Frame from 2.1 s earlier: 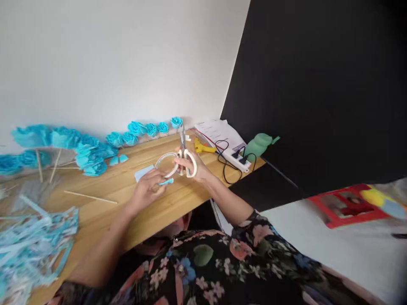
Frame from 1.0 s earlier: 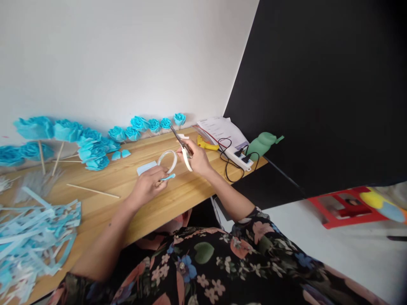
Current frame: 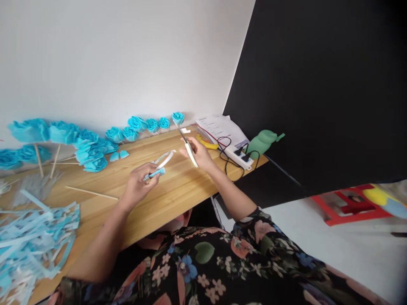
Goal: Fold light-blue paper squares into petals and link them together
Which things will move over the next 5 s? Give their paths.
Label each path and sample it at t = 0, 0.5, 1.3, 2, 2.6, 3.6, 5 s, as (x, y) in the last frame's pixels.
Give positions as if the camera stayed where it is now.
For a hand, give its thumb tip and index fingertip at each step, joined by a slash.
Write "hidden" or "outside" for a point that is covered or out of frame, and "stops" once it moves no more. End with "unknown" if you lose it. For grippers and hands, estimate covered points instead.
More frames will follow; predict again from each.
white-handled scissors: (187, 146) (177, 159) (180, 157) (186, 183) stops
thin white tape roll: (163, 162) (155, 157) (161, 159) (158, 159) (180, 153) stops
folded light-blue paper petal: (157, 173) (153, 169) (156, 170) (145, 168) (141, 160) (144, 160) (151, 167)
left hand: (159, 173)/(159, 177) (155, 169)/(154, 174) (157, 171)/(156, 176) (147, 168)/(147, 173) (143, 158)/(142, 161) (146, 158)/(145, 165) (154, 166)/(150, 171)
right hand: (181, 151)/(181, 140) (172, 167)/(172, 153) (174, 161)/(174, 153) (178, 158)/(176, 156) (179, 160)/(175, 155) (180, 179)/(179, 182) (163, 157)/(157, 156)

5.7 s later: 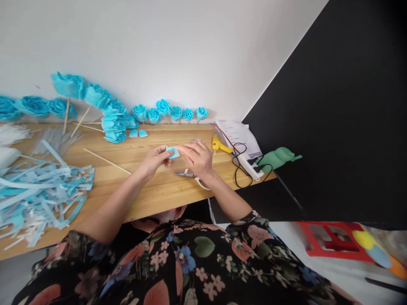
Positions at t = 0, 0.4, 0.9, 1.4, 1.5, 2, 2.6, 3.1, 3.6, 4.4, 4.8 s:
folded light-blue paper petal: (172, 152) (172, 152) (171, 151) (174, 155) (175, 157) (173, 154) (175, 147) (176, 146) (177, 148) (180, 154) (182, 157)
left hand: (176, 152)/(170, 157) (176, 152)/(170, 156) (176, 151)/(171, 154) (179, 156)/(173, 160) (180, 158)/(175, 162) (179, 156)/(173, 159) (178, 153)/(172, 156) (175, 151)/(171, 155) (177, 152)/(172, 156) (181, 157)/(176, 162) (184, 161)/(178, 167)
right hand: (183, 150)/(175, 149) (182, 153)/(174, 152) (181, 154)/(173, 153) (181, 151)/(176, 136) (179, 155)/(173, 140) (179, 152)/(175, 141) (179, 152)/(176, 141) (191, 166)/(187, 165) (187, 168)/(186, 171) (192, 151)/(187, 150) (191, 149)/(187, 148)

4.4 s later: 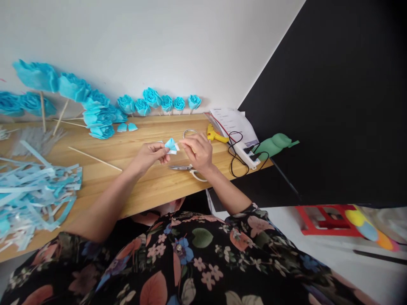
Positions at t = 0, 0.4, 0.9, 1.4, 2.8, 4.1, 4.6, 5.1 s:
folded light-blue paper petal: (171, 147) (173, 150) (163, 138) (174, 152) (176, 154) (170, 155) (166, 148) (168, 149)
small white tape strip: hidden hidden (177, 151) hidden hidden hidden (177, 161) (177, 161)
left hand: (172, 150)/(168, 156) (175, 154)/(170, 160) (164, 142)/(160, 149) (175, 154)/(172, 159) (175, 153)/(174, 164) (175, 148)/(173, 156) (170, 144)/(166, 151) (171, 146)/(166, 150)
right hand: (182, 143)/(178, 142) (182, 141)/(178, 140) (182, 146)/(180, 148) (180, 155)/(178, 155) (183, 149)/(177, 147) (181, 154)/(172, 156) (179, 151)/(170, 147) (167, 152)/(164, 136)

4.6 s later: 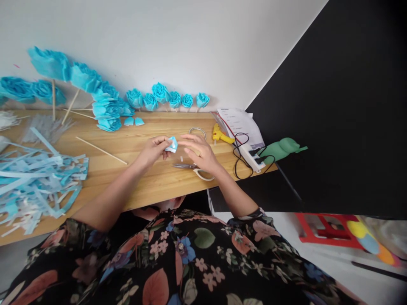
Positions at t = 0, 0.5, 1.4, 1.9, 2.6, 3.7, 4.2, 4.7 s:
folded light-blue paper petal: (172, 145) (174, 146) (171, 136) (172, 140) (172, 141) (173, 140) (171, 135) (169, 139)
left hand: (176, 141)/(172, 148) (178, 143)/(172, 147) (169, 136)/(165, 140) (171, 137)/(166, 143) (169, 136)/(167, 142) (172, 140)/(168, 144) (168, 136)/(165, 141) (173, 143)/(166, 146)
right hand: (185, 149)/(175, 144) (173, 149)/(170, 133) (173, 137)/(167, 130) (172, 140)/(164, 133) (172, 141)/(166, 133) (173, 141)/(166, 132) (175, 135)/(171, 127) (173, 138)/(167, 130)

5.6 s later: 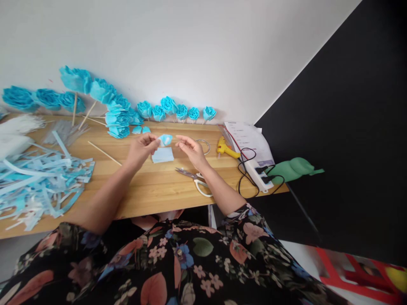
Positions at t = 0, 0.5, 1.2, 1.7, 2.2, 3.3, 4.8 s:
folded light-blue paper petal: (165, 140) (154, 138) (160, 128) (157, 128) (154, 129) (151, 130) (151, 130)
left hand: (161, 141)/(158, 142) (151, 139)/(151, 141) (159, 134)/(158, 132) (156, 135)/(162, 133) (152, 136)/(159, 135) (165, 158)/(172, 157) (168, 162)/(174, 163)
right hand: (179, 144)/(175, 137) (183, 140)/(178, 137) (184, 141)/(178, 139) (183, 141)/(179, 140) (183, 142)/(178, 140) (200, 183)/(195, 174) (184, 167)/(184, 167)

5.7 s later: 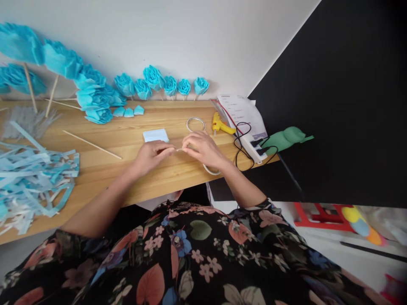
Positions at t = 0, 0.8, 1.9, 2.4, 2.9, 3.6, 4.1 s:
left hand: (174, 149)/(174, 153) (173, 149)/(169, 154) (173, 150)/(167, 155) (173, 151)/(168, 155) (175, 154)/(173, 154) (174, 152)/(169, 157) (173, 150)/(166, 159)
right hand: (183, 150)/(183, 152) (176, 150)/(169, 139) (182, 146)/(176, 137) (179, 147)/(176, 147) (185, 150)/(184, 152) (199, 151)/(198, 152) (198, 153)/(194, 153)

